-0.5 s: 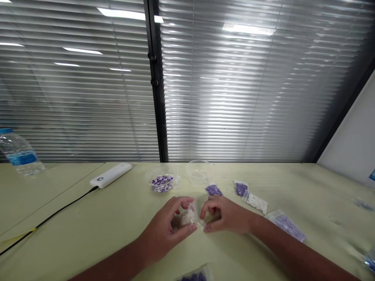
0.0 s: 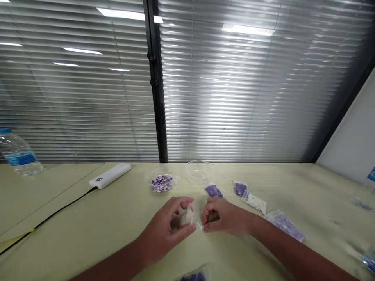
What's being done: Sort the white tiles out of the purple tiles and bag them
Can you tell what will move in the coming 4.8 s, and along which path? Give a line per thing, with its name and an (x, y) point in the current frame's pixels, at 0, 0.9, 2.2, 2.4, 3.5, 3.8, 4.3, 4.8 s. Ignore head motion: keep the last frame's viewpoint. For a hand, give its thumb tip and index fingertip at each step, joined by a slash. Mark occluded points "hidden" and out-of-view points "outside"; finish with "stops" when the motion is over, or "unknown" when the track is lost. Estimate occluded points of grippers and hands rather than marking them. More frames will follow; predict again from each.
right hand: (205, 233)/(206, 227) (194, 211)/(195, 210) (198, 229)/(201, 226) (198, 223)/(203, 224) (199, 221)/(204, 223) (201, 203)/(206, 211) (196, 205)/(195, 213) (201, 213)/(204, 217)

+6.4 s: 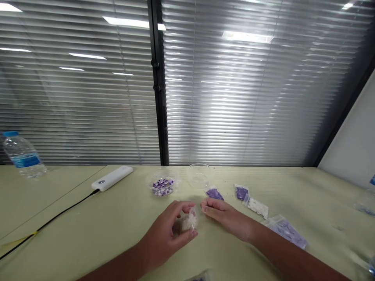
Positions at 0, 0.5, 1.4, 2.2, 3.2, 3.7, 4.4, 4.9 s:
small zip bag of white tiles: (189, 222) (188, 220) (192, 215) (191, 219) (193, 234) (192, 240) (191, 229) (197, 214)
left hand: (193, 232)/(195, 208) (192, 231)/(195, 207) (191, 219)/(191, 208) (192, 218)/(192, 215) (190, 217)/(190, 223) (192, 222)/(192, 227) (188, 213)/(187, 222) (190, 219)/(191, 213)
right hand: (201, 208)/(204, 218) (204, 205)/(202, 207) (206, 210)/(202, 215) (198, 221)/(203, 228) (203, 219)/(206, 227) (199, 224)/(199, 232) (201, 216)/(203, 222) (207, 205)/(211, 214)

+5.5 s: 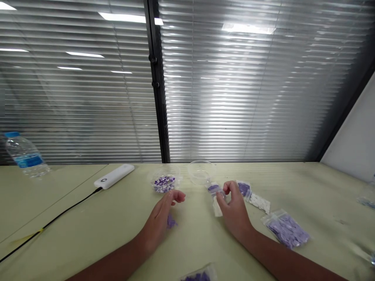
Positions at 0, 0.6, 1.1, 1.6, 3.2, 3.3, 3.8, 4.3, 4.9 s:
small zip bag of white tiles: (219, 205) hidden hidden (227, 208) stops
small zip bag of light purple tiles: (292, 228) (292, 228) (292, 228) hidden (209, 207) (210, 206) (201, 213) (193, 213) (190, 205)
long zip bag of light purple tiles: (282, 232) (282, 232) (282, 232) (282, 232) hidden (197, 223) (210, 252) (247, 245) (293, 235)
zip bag of dark purple tiles: (199, 275) (199, 275) (203, 264) (206, 267) hidden hidden hidden (195, 280) (195, 280)
left hand: (171, 192)/(182, 200) (197, 239)/(197, 230) (205, 274)/(207, 253) (204, 269)/(205, 256) unknown
right hand: (221, 194)/(223, 194) (209, 210)/(205, 209) (207, 213)/(204, 216) (237, 193)/(247, 200) (210, 207)/(217, 222) (211, 207)/(217, 221) (204, 223)/(209, 231) unknown

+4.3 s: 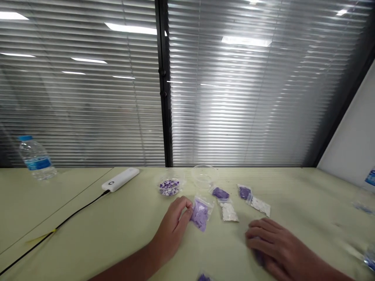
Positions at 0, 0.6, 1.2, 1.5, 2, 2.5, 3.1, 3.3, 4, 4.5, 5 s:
small zip bag of light purple tiles: (201, 213) (198, 206) (199, 206) (200, 208) (204, 213) (207, 220) (208, 220) (209, 218) (209, 217) (208, 218) (207, 220)
long zip bag of light purple tiles: (251, 243) (293, 234) stops
loose light purple tiles: (179, 217) (179, 217) (179, 217) (179, 217) (179, 217) (179, 217) (179, 217) (179, 217) (176, 218) (174, 225) (172, 225)
left hand: (191, 207)/(190, 218) (189, 205)/(188, 210) (197, 212)/(191, 223) (196, 219)/(193, 226) (191, 228)/(191, 230) (194, 215)/(192, 226) (194, 207)/(191, 218) (188, 196)/(185, 206) (181, 226)/(174, 217) (177, 226)/(175, 224) (192, 215)/(186, 217)

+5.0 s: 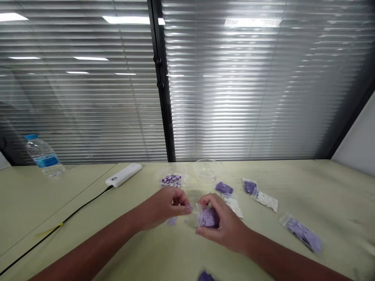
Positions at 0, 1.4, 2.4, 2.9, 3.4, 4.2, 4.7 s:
small zip bag of light purple tiles: (207, 217) (211, 225) (208, 219) (209, 208) (209, 209) (210, 201) (209, 203)
left hand: (192, 211)/(187, 213) (208, 228)/(204, 230) (198, 221)/(205, 226) (196, 208)/(202, 211) (191, 205)/(204, 215) (186, 218)/(183, 210) (171, 231)/(172, 217)
right hand: (200, 232)/(200, 208) (194, 244)/(199, 215) (198, 233)/(197, 199) (201, 223)/(198, 198) (203, 221)/(197, 203) (207, 203)/(203, 198) (205, 204)/(202, 201)

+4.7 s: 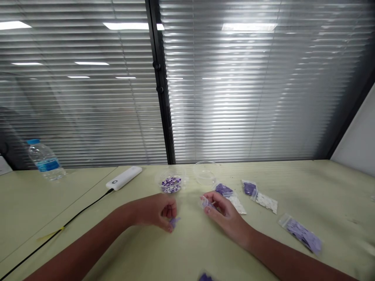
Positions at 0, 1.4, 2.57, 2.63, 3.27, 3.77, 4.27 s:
small zip bag of light purple tiles: (208, 205) (207, 208) (207, 210) stops
left hand: (171, 233)/(172, 220) (177, 227)/(176, 218) (180, 225)/(181, 224) (180, 226)/(180, 224) (187, 214)/(180, 218) (198, 205)/(197, 210) (174, 216)/(172, 215)
right hand: (204, 206)/(202, 203) (201, 211)/(200, 206) (200, 215)/(199, 207) stops

